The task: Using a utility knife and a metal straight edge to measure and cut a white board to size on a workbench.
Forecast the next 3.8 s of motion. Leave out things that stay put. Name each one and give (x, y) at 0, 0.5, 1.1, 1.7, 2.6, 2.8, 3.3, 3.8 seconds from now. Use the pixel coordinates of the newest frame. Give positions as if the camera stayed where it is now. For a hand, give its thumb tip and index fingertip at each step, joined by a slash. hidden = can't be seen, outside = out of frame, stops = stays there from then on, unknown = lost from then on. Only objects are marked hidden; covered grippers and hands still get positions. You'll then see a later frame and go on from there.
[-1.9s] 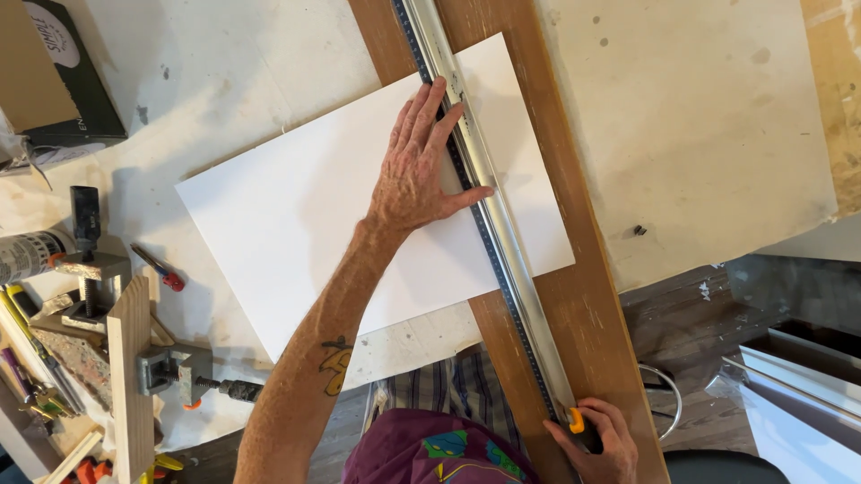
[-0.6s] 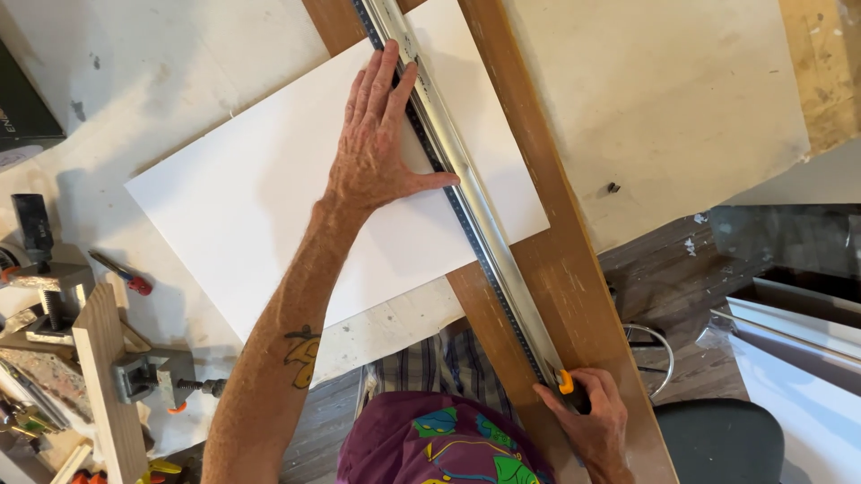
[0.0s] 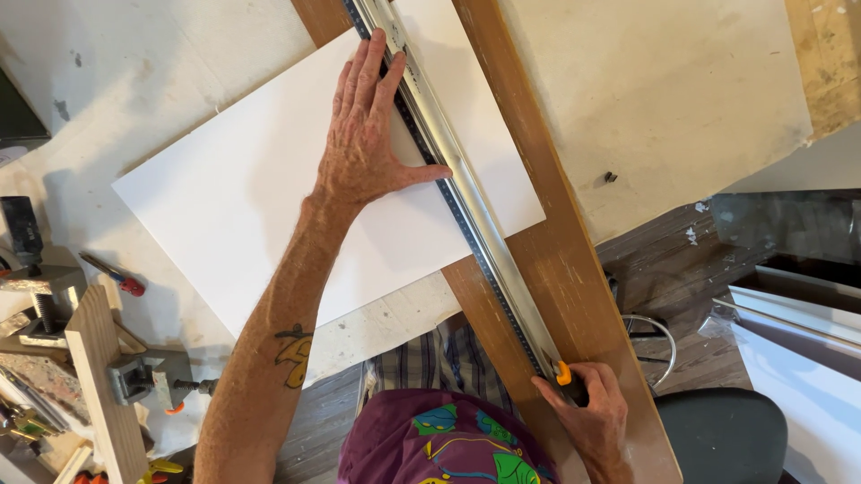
orange and black utility knife: (569, 382) (569, 370) (545, 295) (538, 294) (429, 60) stops
right hand: (537, 379)/(568, 372) (532, 367)/(565, 352) (535, 303)/(544, 267) (526, 303)/(537, 266) (433, 77)/(429, 41) stops

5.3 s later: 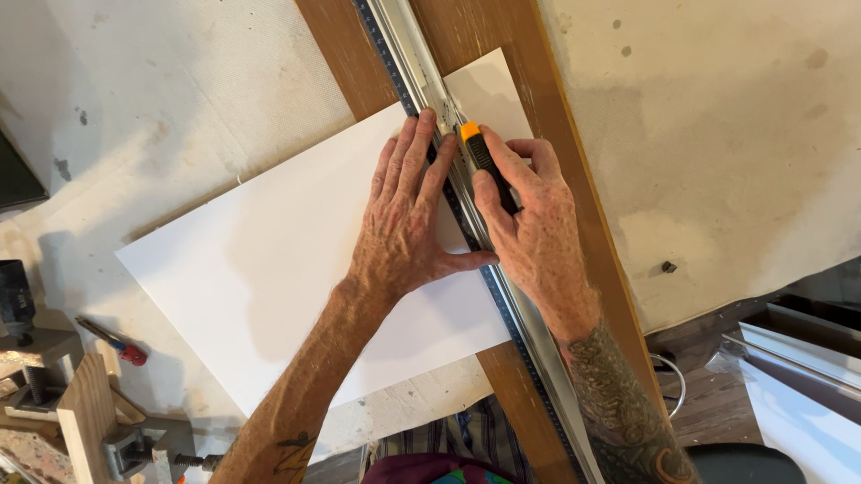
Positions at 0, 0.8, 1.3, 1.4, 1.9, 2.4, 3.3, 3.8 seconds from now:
orange and black utility knife: (482, 157) (583, 392) (580, 393) (587, 393) (553, 282) (549, 275) (468, 147) (477, 171)
left hand: (507, 254)/(453, 139) (499, 257)/(445, 138) (500, 255)/(449, 140) (498, 259)/(446, 138) (500, 268)/(456, 145) (506, 292)/(456, 148) (509, 282)/(461, 139) (506, 274)/(459, 139)
right hand: (484, 176)/(480, 132) (583, 406)/(583, 368) (579, 405)/(576, 366) (590, 404)/(583, 365) (530, 310)/(553, 280) (527, 307)/(553, 267) (488, 198)/(469, 118) (495, 216)/(481, 142)

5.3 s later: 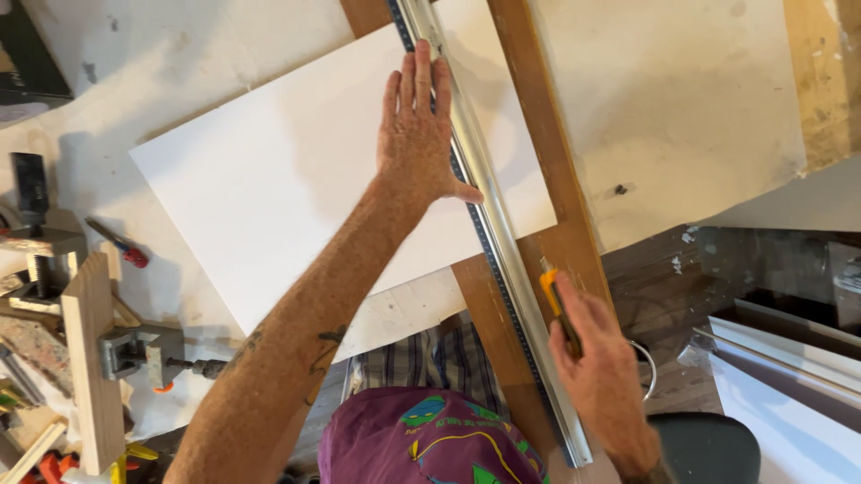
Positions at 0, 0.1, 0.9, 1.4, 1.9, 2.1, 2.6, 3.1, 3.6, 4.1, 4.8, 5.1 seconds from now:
orange and black utility knife: (558, 304) (549, 252) (447, 58) (478, 135) (511, 220) (524, 258) (550, 251) (447, 52) (457, 87) (499, 190) (549, 320) (512, 132)
right hand: (549, 327)/(555, 271) (543, 278)/(556, 218) (460, 99)/(450, 26) (484, 170)/(482, 106) (514, 249)/(510, 197) (527, 287)/(524, 236) (542, 277)/(557, 221) (457, 87)/(447, 15) (467, 120)/(460, 54) (502, 221)/(498, 164) (549, 340)/(548, 289) (511, 167)/(519, 104)

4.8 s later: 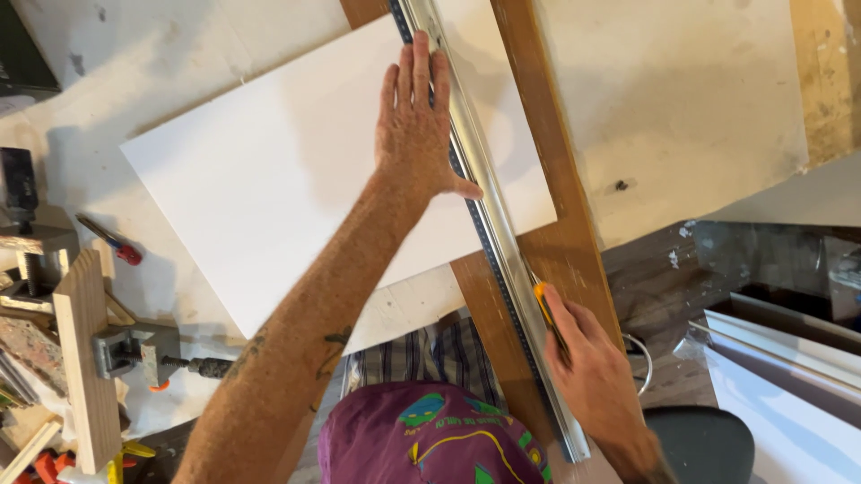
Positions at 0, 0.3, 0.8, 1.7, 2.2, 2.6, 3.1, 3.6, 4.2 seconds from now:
orange and black utility knife: (548, 312) (511, 119) (442, 37) (492, 163) (532, 271) (561, 304) (547, 197) (766, 118) (648, 119)
narrow white offcut strip: hidden hidden hidden hidden hidden hidden (498, 96) (679, 58) (687, 48)
left hand: (478, 199)/(440, 51) (481, 199)/(444, 50) (483, 196)/(445, 50) (482, 199)/(444, 49) (480, 197)/(442, 49) (482, 197)/(443, 51) (483, 200)/(445, 56) (485, 200)/(445, 56) (485, 181)/(444, 57)
right hand: (548, 332)/(547, 281) (511, 156)/(520, 90) (450, 70)/(446, 1) (496, 194)/(493, 138) (536, 306)/(535, 251) (558, 338)/(565, 278) (520, 219)/(554, 191) (697, 141)/(724, 130) (629, 145)/(670, 106)

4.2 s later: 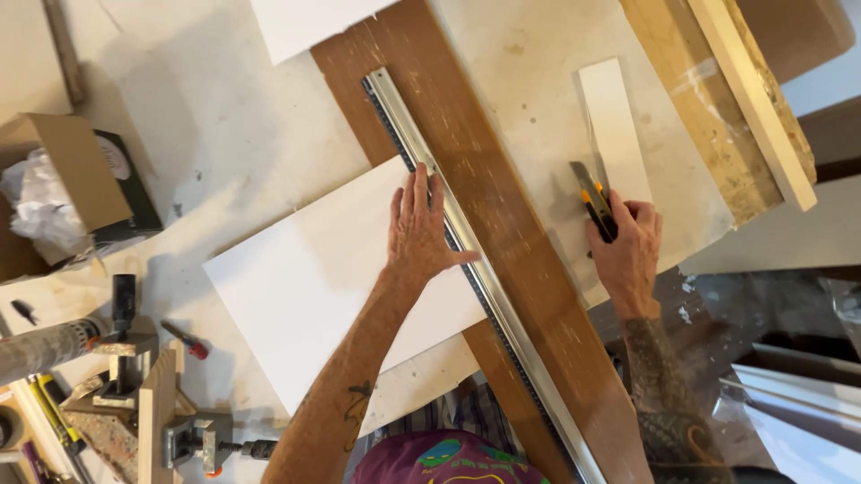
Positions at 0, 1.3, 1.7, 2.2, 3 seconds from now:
orange and black utility knife: (596, 204) (609, 224) stops
metal straight edge: (478, 262) (513, 240) (527, 294) stops
white rectangular board: (347, 280) (294, 338) (387, 385) (423, 419) (474, 430)
left hand: (481, 262)/(439, 179) (118, 420)/(129, 411) (185, 413)/(210, 407) (245, 418)/(261, 416) (318, 392)/(325, 382)
right hand: (589, 224)/(612, 193) (565, 386)/(587, 361) (528, 416)/(520, 368) (587, 388)/(574, 368) (665, 452)/(641, 443)

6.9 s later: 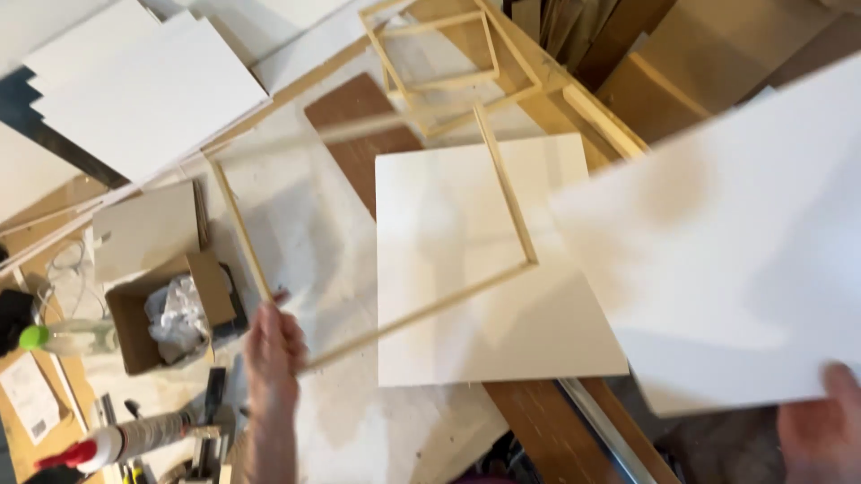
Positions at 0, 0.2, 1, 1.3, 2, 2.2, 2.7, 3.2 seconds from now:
white rectangular board: (740, 262) (712, 234) (454, 352) (450, 351) (463, 336) (465, 337) (463, 331) (461, 340)
thin wooden frame: (377, 235) (426, 307) (467, 342) (464, 345) (464, 329) (466, 335) (463, 331) (461, 340)
left hand: (267, 306)/(289, 296) (329, 387)/(345, 375) (371, 424)/(385, 440) (388, 428)/(400, 426) (379, 430)/(385, 421) (381, 427)/(385, 416) (380, 424)/(382, 415) (395, 442)/(399, 431)
right hand: (834, 366)/(839, 343) (739, 346)/(774, 375) (549, 390)/(524, 365) (540, 396)/(514, 375) (520, 396)/(502, 362) (524, 404)/(502, 363) (563, 382)/(566, 385) (530, 378)/(538, 369)

